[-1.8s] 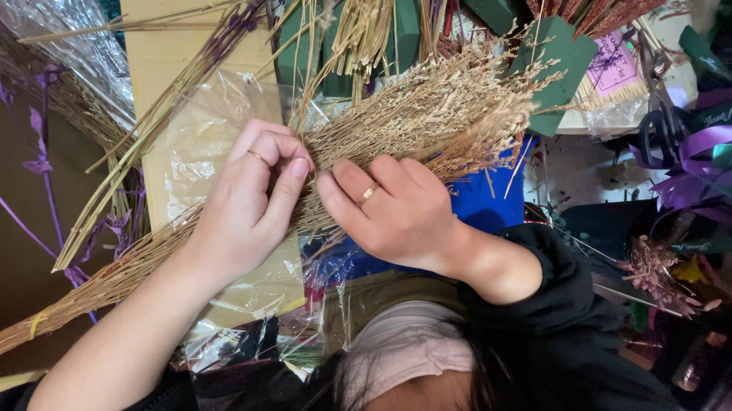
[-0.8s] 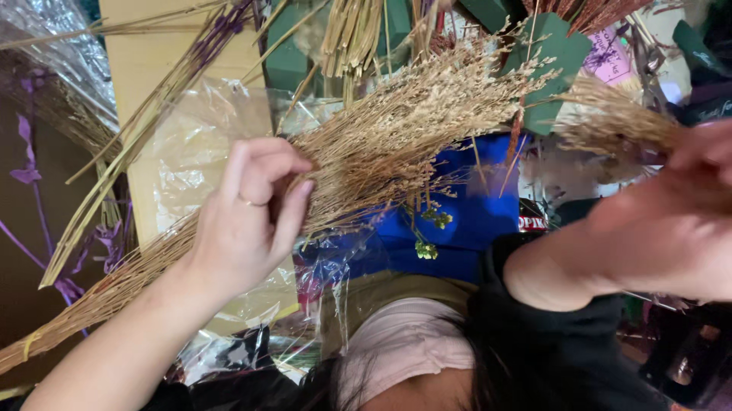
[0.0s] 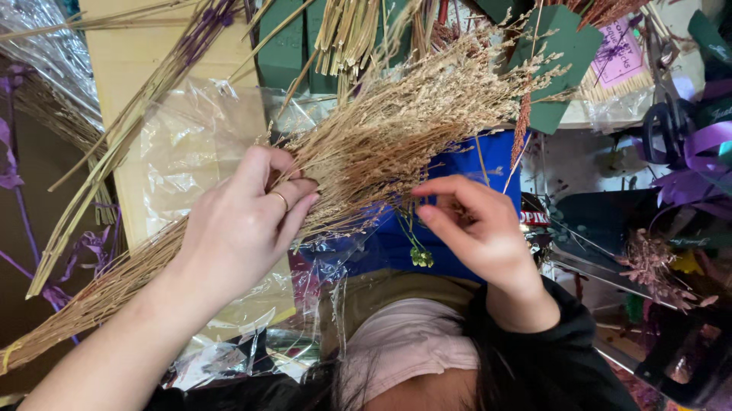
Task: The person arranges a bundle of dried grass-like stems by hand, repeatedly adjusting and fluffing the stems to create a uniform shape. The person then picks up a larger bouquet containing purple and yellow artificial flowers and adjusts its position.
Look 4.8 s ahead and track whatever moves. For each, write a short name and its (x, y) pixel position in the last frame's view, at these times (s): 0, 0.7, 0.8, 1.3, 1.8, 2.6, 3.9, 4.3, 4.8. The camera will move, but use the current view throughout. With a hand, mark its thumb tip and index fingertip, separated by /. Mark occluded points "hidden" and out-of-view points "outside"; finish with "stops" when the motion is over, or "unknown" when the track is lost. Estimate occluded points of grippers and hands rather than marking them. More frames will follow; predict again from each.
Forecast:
small bunch of dried grass sprigs: (460, 212) (461, 183) (466, 180) (511, 176) (528, 173) (474, 174) (495, 183) (508, 186) (602, 192)
left hand: (313, 204)/(307, 191) (303, 209)/(304, 198) (302, 209)/(304, 200) (295, 188)/(296, 181) (296, 193)/(292, 184) (315, 216)/(318, 195) (304, 198)/(296, 186) (300, 192)/(292, 178) (298, 188)/(291, 175)
right hand: (424, 212)/(422, 193) (424, 194)/(421, 133) (438, 182)/(445, 102) (580, 117)/(592, 50) (602, 126)/(596, 102) (436, 172)/(431, 136) (465, 185)/(463, 174) (505, 173)/(501, 166) (538, 150)/(563, 142)

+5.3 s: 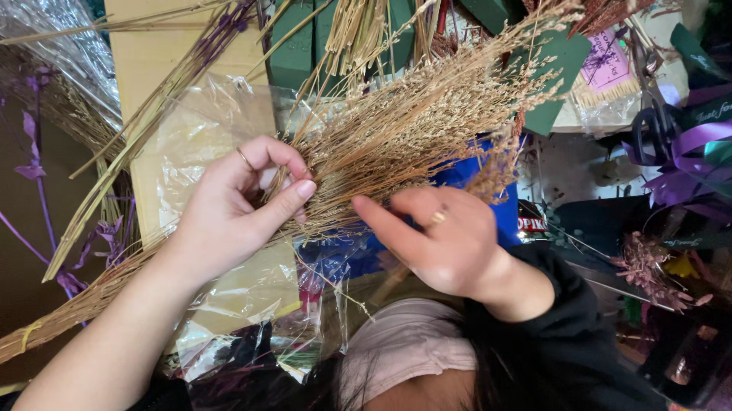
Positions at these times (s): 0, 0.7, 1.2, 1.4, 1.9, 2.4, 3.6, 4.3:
small bunch of dried grass sprigs: (480, 188) (568, 165) (546, 182) (553, 175) (477, 187) (474, 191) hidden hidden
left hand: (308, 191)/(303, 176) (310, 192)/(302, 181) (311, 190)/(306, 179) (312, 191)/(305, 180) (313, 193)/(306, 182) (315, 200)/(307, 183) (306, 188)/(303, 163) (306, 186)/(288, 132)
right hand: (386, 235)/(365, 203) (448, 141)/(468, 99) (468, 187)/(495, 173) (456, 192)/(478, 173) (373, 222)/(357, 192) (363, 215)/(355, 188) (531, 142)/(520, 158) (403, 193)/(409, 172)

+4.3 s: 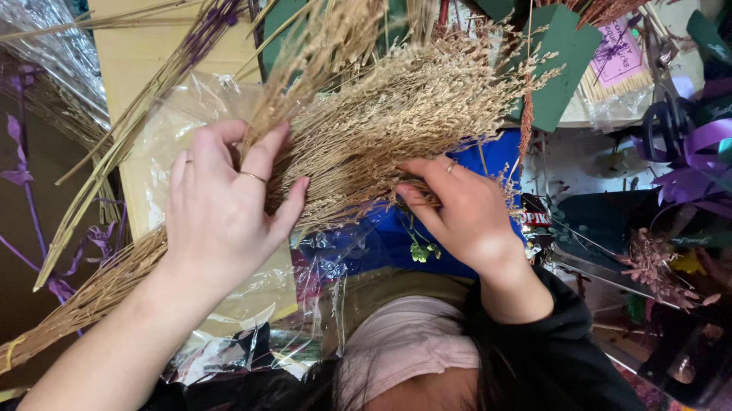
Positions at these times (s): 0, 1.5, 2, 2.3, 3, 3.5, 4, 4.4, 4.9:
small bunch of dried grass sprigs: hidden hidden hidden (475, 196) (499, 204) (460, 194) (452, 200) (457, 196) (455, 204)
reddish-brown dried sprig: (526, 123) (717, 37) (641, 30) stops
left hand: (300, 183)/(280, 127) (297, 168)/(284, 138) (308, 193)/(292, 155) (312, 197)/(294, 157) (264, 175)/(284, 145) (273, 181)/(280, 166) (296, 183)/(281, 127) (265, 164)/(280, 123) (268, 172)/(248, 133)
right hand: (399, 189)/(405, 167) (709, 64)/(712, 67) (482, 177)/(489, 145) (381, 200)/(383, 182) (413, 210)/(426, 202) (356, 221)/(351, 188) (353, 234)/(353, 207) (368, 235)/(358, 207) (358, 245)/(364, 204)

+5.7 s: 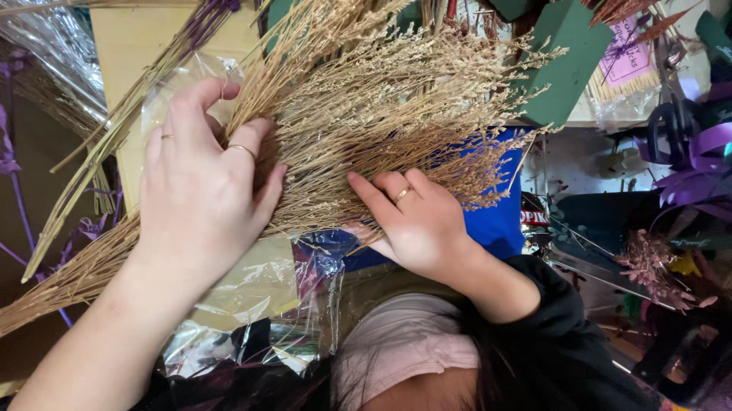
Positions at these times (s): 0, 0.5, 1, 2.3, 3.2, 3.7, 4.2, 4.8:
large bundle of dried tan grass: (326, 154) (326, 151) (325, 150) (331, 153) (341, 149) (336, 155) stops
small bunch of dried grass sprigs: (455, 188) (453, 180) (449, 182) (460, 178) (455, 152) (552, 138) (587, 77) (499, 113)
left hand: (275, 170)/(262, 123) (282, 163)/(268, 116) (247, 137)/(275, 107) (303, 183)/(299, 152) (296, 163)/(304, 155) (288, 156)/(299, 147) (295, 159)/(313, 159) (306, 166)/(322, 169)
right hand: (349, 228)/(349, 170) (348, 229)/(342, 165) (348, 221)/(343, 184) (351, 199)/(336, 172) (380, 175)/(400, 103) (591, 81)/(670, 10) (526, 74)/(529, 65) (395, 138)/(379, 122)

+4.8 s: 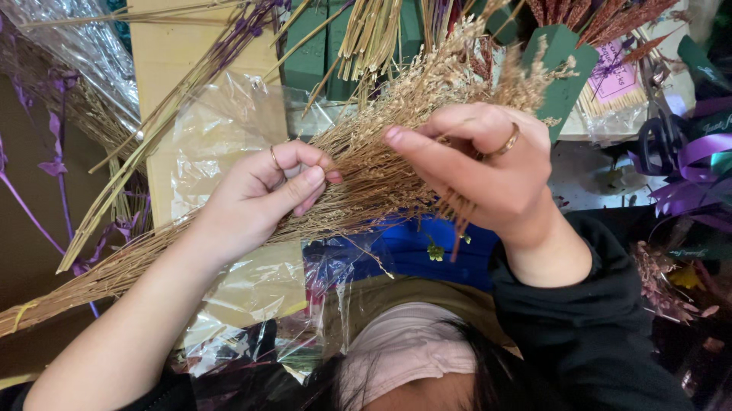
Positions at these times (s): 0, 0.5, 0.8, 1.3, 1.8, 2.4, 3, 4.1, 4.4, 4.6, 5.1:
small bunch of dried grass sprigs: (498, 126) (472, 137) (503, 118) (528, 82) (553, 70) (607, 56) (482, 121) (578, 66) (560, 79) (533, 93) (628, 191)
left hand: (321, 176)/(335, 179) (322, 175)/(337, 182) (325, 178)/(342, 186) (333, 190)/(352, 198) (323, 192)/(319, 148) (304, 168)/(312, 156) (308, 172)/(312, 157) (321, 184)/(325, 166) (319, 183)/(326, 164) (320, 184)/(331, 168) (339, 222)/(343, 146)
right hand: (403, 149)/(389, 133) (390, 171)/(362, 154) (382, 150)/(359, 148) (400, 112)/(363, 130) (420, 107)/(408, 119) (481, 78)/(482, 74) (381, 189)/(341, 146) (415, 118)/(389, 102) (412, 127)/(406, 105) (494, 77)/(503, 72) (694, 186)/(686, 184)

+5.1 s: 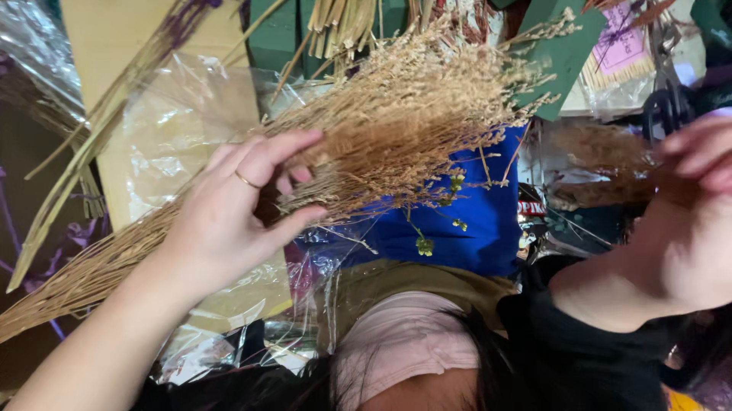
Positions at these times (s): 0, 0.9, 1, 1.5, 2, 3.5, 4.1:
large bundle of dried tan grass: (332, 160) (331, 159) (330, 159) (316, 160) (317, 160) (324, 157) (328, 163)
small bunch of dried grass sprigs: (623, 171) (463, 213) (463, 214) (461, 213) (462, 214) (492, 162) (494, 159)
left hand: (318, 215)/(315, 133) (298, 187)/(294, 145) (290, 171)/(289, 139) (236, 139)/(201, 110) (235, 141)/(212, 106) (290, 181)/(281, 143) (293, 204)/(301, 157)
right hand: (695, 166)/(685, 162) (383, 222)/(388, 179) (384, 224)/(388, 185) (383, 229)/(386, 195) (384, 231)/(386, 192) (432, 159)/(436, 147) (436, 158)/(441, 147)

